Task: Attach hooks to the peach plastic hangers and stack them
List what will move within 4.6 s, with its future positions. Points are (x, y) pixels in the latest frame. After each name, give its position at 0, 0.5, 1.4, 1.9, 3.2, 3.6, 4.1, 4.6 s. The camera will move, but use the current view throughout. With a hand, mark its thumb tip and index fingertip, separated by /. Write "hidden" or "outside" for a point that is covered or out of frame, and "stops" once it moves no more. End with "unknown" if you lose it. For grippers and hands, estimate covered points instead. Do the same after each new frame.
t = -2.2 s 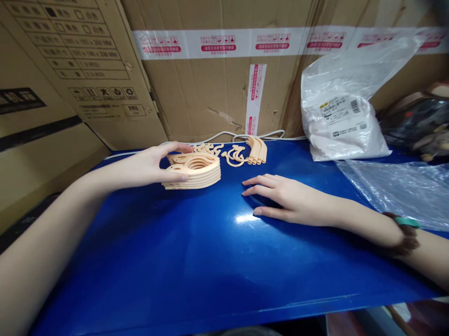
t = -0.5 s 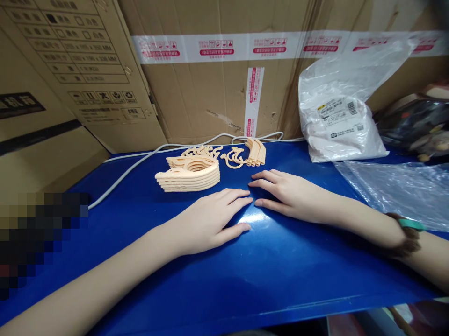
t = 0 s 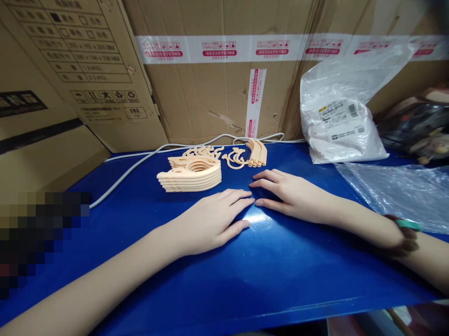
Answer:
peach plastic hook: (235, 165) (235, 165) (235, 160) (253, 166) (237, 204) (238, 182) (283, 145) (271, 124)
left hand: (251, 224)/(256, 203) (251, 225)/(254, 203) (250, 225)/(253, 203) (250, 211)/(245, 212) (243, 196)/(235, 214) (247, 197)/(237, 211) (248, 206)/(241, 220) (246, 208)/(241, 223)
right hand: (258, 204)/(250, 188) (248, 164)/(247, 162) (237, 156)/(238, 159) (251, 179)/(254, 180) (263, 173)/(260, 169) (250, 196)/(256, 201) (276, 139)/(276, 152) (267, 133)/(269, 138)

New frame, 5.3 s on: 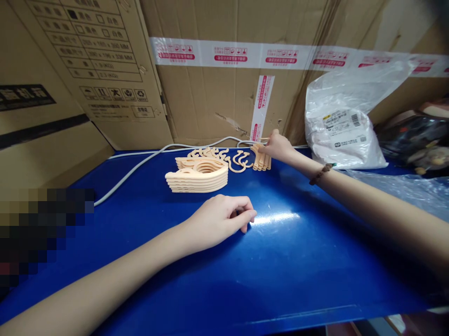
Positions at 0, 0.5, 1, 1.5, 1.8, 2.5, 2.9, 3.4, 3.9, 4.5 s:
peach plastic hook: (267, 139) (275, 137) (277, 190) (280, 192) (291, 173) (276, 175) (273, 174) (268, 177) (267, 178) (267, 181)
peach plastic hanger arm: (269, 159) (273, 154) (277, 216) (278, 215) (242, 225) (231, 204) (236, 206) (240, 206) stops
left hand: (256, 213)/(251, 227) (257, 215)/(251, 227) (252, 182)/(252, 193) (257, 189)/(253, 186) (253, 177)/(259, 179) (247, 199)/(241, 211) (256, 207)/(251, 203) (257, 208)/(255, 212) (257, 208)/(253, 210) (254, 210)/(251, 212)
right hand: (259, 151)/(267, 139) (269, 148)/(274, 137) (260, 207)/(284, 195) (264, 199)/(283, 195) (276, 172)/(270, 168) (264, 185)/(256, 185) (267, 180)/(261, 176) (268, 187)/(260, 167) (267, 186)/(259, 167) (265, 192)/(257, 170)

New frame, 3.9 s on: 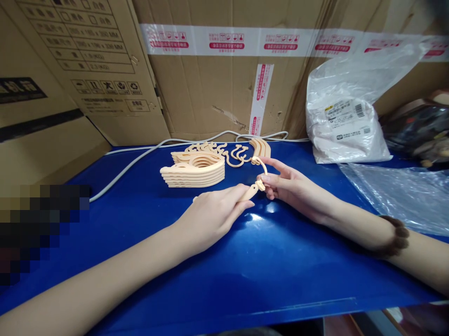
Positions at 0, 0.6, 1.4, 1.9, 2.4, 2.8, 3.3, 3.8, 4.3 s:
peach plastic hook: (263, 171) (262, 174) (265, 174) (261, 185) (266, 172) stops
peach plastic hanger arm: (234, 201) (233, 202) (230, 202) (228, 200) (228, 197) (228, 197) (223, 199) stops
left hand: (251, 201)/(249, 204) (249, 204)/(246, 206) (248, 204)/(243, 206) (247, 197)/(245, 201) (248, 196)/(241, 203) (247, 199)/(239, 208) (246, 204)/(244, 204) (246, 205)/(241, 206) (247, 205)/(245, 204)
right hand: (263, 179)/(255, 160) (260, 185)/(254, 163) (257, 184)/(256, 166) (252, 199)/(251, 177) (258, 182)/(257, 163) (261, 181)/(257, 163) (257, 183)/(258, 165) (258, 182)/(258, 162) (261, 182)/(257, 163)

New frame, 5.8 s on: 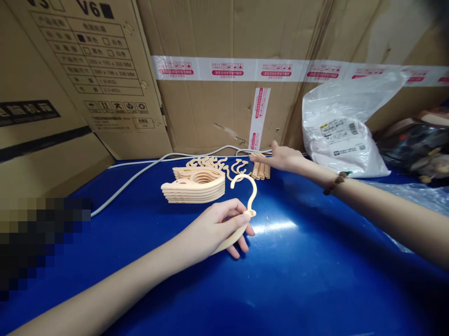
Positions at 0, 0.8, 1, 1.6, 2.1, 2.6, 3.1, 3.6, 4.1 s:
peach plastic hook: (250, 187) (250, 189) (250, 189) (250, 191) (248, 191) (255, 198) (253, 195) (255, 196) (256, 198)
peach plastic hanger arm: (226, 242) (226, 243) (225, 244) (222, 247) (217, 249) (221, 254) stops
peach plastic hanger arm: (267, 168) (266, 166) (266, 166) (271, 161) (285, 191) (276, 184) (283, 222) (288, 226) (288, 221)
left hand: (257, 216)/(250, 223) (259, 217)/(251, 225) (257, 218)/(250, 225) (260, 218)/(252, 226) (255, 221)/(253, 225) (259, 224)/(257, 235) (255, 226)/(259, 229) (258, 224)/(263, 230) (259, 226)/(263, 228)
right hand: (251, 159)/(270, 149) (258, 153)/(270, 151) (259, 155)/(270, 152) (269, 152)/(273, 145) (282, 177)/(268, 176) (276, 185)/(272, 199) (271, 229)/(288, 234) (269, 237)/(280, 240) (264, 231)/(269, 230)

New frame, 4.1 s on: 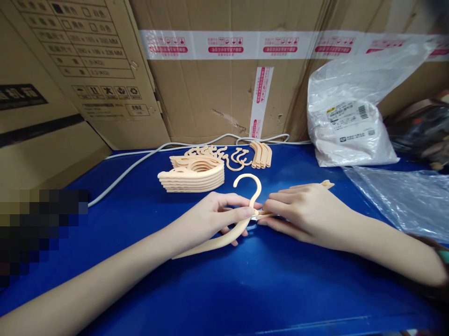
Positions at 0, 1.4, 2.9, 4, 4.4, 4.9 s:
peach plastic hanger arm: (217, 242) (216, 239) (219, 242) (230, 230) (232, 229) (227, 221)
left hand: (258, 213)/(262, 215) (257, 211)/(262, 220) (264, 218)/(258, 218) (258, 229)/(257, 236) (251, 233)/(259, 231) (261, 222)/(254, 231)
right hand: (263, 218)/(269, 218) (263, 219)/(271, 219) (262, 229)/(270, 233) (259, 228)/(277, 234) (261, 225)/(279, 232) (260, 219)/(273, 201)

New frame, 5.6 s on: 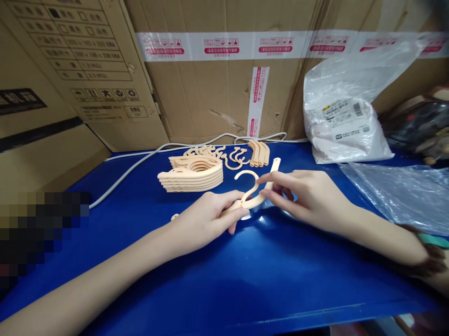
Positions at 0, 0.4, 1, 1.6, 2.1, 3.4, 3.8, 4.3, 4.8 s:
peach plastic hook: (252, 181) (254, 181) (254, 180) (261, 187) (261, 200) stops
peach plastic hanger arm: (223, 213) (225, 215) (236, 220) (253, 214) (255, 213) (259, 217) stops
peach plastic hanger arm: (269, 187) (265, 187) (264, 180) (263, 176) (252, 191) (257, 188) stops
peach plastic hanger arm: (267, 153) (267, 153) (267, 153) (267, 153) (267, 153) (286, 156) (280, 156) (278, 156) (269, 154)
left hand: (251, 209)/(247, 220) (252, 215)/(252, 218) (252, 226)/(253, 214) (249, 216)/(247, 215) (243, 216)/(248, 214) (248, 222)/(252, 221) stops
right hand: (265, 194)/(259, 186) (265, 195)/(254, 183) (263, 194)/(263, 198) (273, 189)/(266, 196) (268, 191)/(262, 197) (279, 166)/(286, 166) (278, 165)/(282, 161) (277, 159)/(275, 158) (270, 171)/(265, 160)

